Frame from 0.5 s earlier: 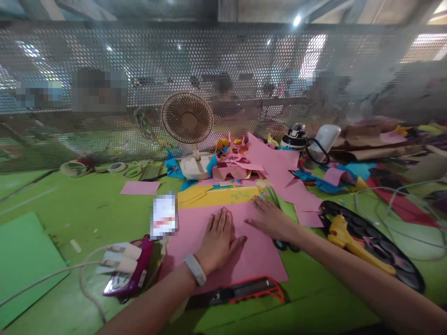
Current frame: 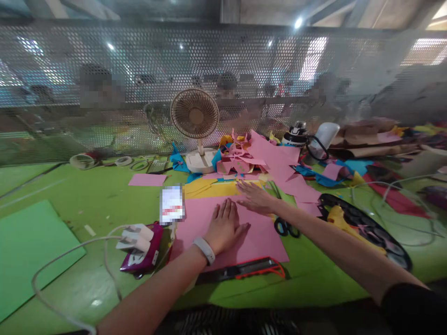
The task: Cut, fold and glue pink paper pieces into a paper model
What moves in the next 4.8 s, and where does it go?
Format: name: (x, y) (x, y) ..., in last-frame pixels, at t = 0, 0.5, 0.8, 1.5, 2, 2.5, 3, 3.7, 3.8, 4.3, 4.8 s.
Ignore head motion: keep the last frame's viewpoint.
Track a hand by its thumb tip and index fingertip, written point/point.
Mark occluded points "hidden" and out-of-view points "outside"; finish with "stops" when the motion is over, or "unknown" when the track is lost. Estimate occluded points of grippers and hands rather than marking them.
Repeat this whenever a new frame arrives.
left hand: (249, 226)/(236, 204) (249, 226)/(237, 204) (249, 227)/(240, 206) (253, 234)/(243, 206) (253, 227)/(243, 203) (253, 225)/(244, 202) (243, 219)/(240, 204) (242, 219)/(241, 203) (242, 219)/(240, 203) (241, 220)/(241, 204) (256, 246)/(249, 204)
right hand: (239, 206)/(234, 190) (240, 212)/(234, 197) (238, 202)/(235, 191) (267, 230)/(256, 212) (272, 227)/(268, 215) (262, 219)/(262, 202) (265, 262)/(249, 232) (251, 193)/(245, 183) (254, 190)/(247, 184) (251, 206)/(251, 200) (259, 199)/(254, 193)

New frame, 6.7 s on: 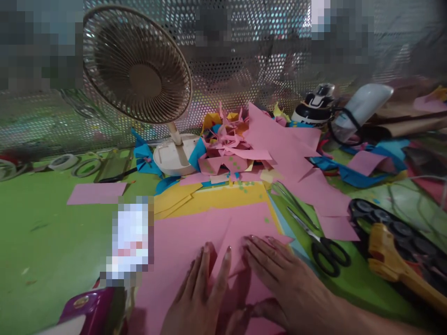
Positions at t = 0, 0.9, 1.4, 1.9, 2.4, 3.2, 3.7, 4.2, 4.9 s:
pointed pink paper piece: (241, 256) (242, 249) (242, 249) (241, 247) (242, 247) (246, 249) (240, 264) (236, 268) (240, 263)
left hand: (235, 305)/(229, 257) (242, 306)/(235, 256) (243, 305)/(237, 256) (242, 304)/(237, 255) (242, 304)/(236, 255) (249, 319)/(245, 262) outside/(248, 270) outside/(213, 295) outside/(229, 286)
right hand: (255, 311)/(244, 255) (251, 291)/(244, 246) (250, 286)/(245, 245) (251, 285)/(245, 244) (252, 284)/(245, 244) (271, 302)/(263, 238) (260, 328)/(241, 263) (288, 314)/(274, 251) (282, 293)/(269, 248)

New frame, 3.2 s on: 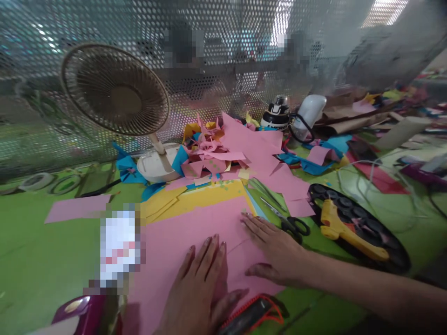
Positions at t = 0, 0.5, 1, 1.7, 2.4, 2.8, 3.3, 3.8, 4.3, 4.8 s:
pointed pink paper piece: (227, 237) (222, 249) (218, 253) (222, 248) (219, 242) (217, 229) (224, 251) (217, 232) (217, 224) (227, 253)
left hand: (232, 293)/(227, 247) (234, 304)/(229, 253) outside/(200, 278) (222, 331)/(213, 269) (187, 260)/(173, 230) (196, 238)/(202, 239) (198, 245)/(192, 250) (189, 248)/(191, 247) (198, 246)/(198, 231) (185, 268)/(205, 261)
right hand: (249, 275)/(241, 226) (239, 295)/(223, 248) (263, 282)/(250, 234) (258, 266)/(246, 234) (243, 226)/(248, 225) (255, 218)/(254, 214) (232, 227)/(240, 224) (237, 224)/(241, 223) (238, 215)/(238, 211) (251, 229)/(241, 237)

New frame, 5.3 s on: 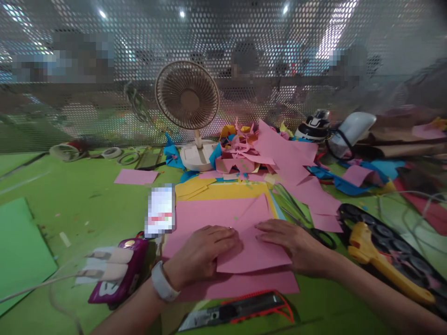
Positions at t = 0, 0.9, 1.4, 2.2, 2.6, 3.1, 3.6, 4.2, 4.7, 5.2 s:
pointed pink paper piece: (251, 242) (253, 223) (255, 221) (249, 224) (253, 221) (253, 220) (253, 221) (251, 222) (254, 223) (246, 224)
left hand: (234, 273)/(242, 242) (253, 282)/(255, 235) (255, 281)/(258, 236) (261, 294)/(265, 249) (260, 290)/(265, 245) (261, 289)/(260, 238) (262, 291)/(259, 238) (263, 296)/(258, 240) (263, 298)/(258, 240) (260, 269)/(254, 242)
right hand: (271, 260)/(258, 240) (267, 225)/(274, 230) (271, 228)/(279, 230) (271, 230)/(281, 234) (271, 229)/(280, 232) (270, 229)/(280, 233) (274, 228)/(273, 215) (263, 242)/(267, 245) (278, 250)/(294, 251) (259, 248)/(276, 248)

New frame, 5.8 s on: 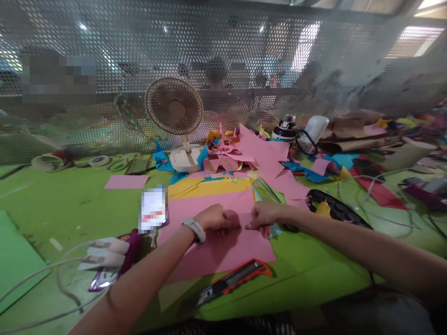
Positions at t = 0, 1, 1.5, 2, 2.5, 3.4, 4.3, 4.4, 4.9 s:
red and black utility knife: (233, 281) (233, 281) (233, 281) (233, 281) (251, 247) (258, 199) (256, 214) stops
pointed pink paper piece: (237, 212) (222, 204) stops
left hand: (239, 227)/(227, 235) (225, 233)/(227, 213) (219, 228)/(221, 208) (220, 232)/(221, 211) (224, 236)/(225, 213) (225, 251)/(227, 216) unknown
right hand: (244, 232)/(259, 230) (244, 213)/(248, 213) (274, 223)/(274, 224) (259, 273)/(247, 254) (271, 235)/(262, 232) (261, 201)/(265, 198) (260, 218)/(258, 211) (261, 219)/(259, 211) (260, 221)/(257, 212)

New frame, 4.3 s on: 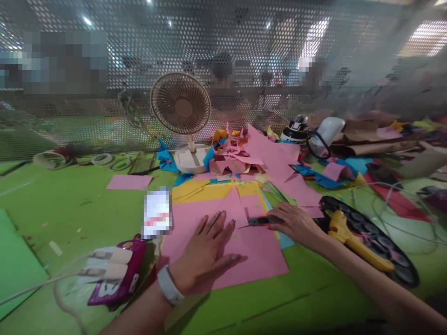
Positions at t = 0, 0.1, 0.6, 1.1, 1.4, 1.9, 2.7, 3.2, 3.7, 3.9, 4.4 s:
red and black utility knife: (265, 221) (266, 221) (265, 223) (265, 228) (267, 224) (259, 223) (256, 228) (252, 228) (252, 230) (250, 231) (248, 233)
right hand: (270, 225)/(268, 217) (272, 226)/(269, 218) (271, 230)/(267, 219) (270, 233)/(266, 221) (269, 229)/(264, 217) (260, 229)/(257, 218) (261, 233)/(256, 223) (255, 233)/(252, 223) (254, 234)/(250, 222) (252, 236)/(249, 229) (249, 237)/(247, 231)

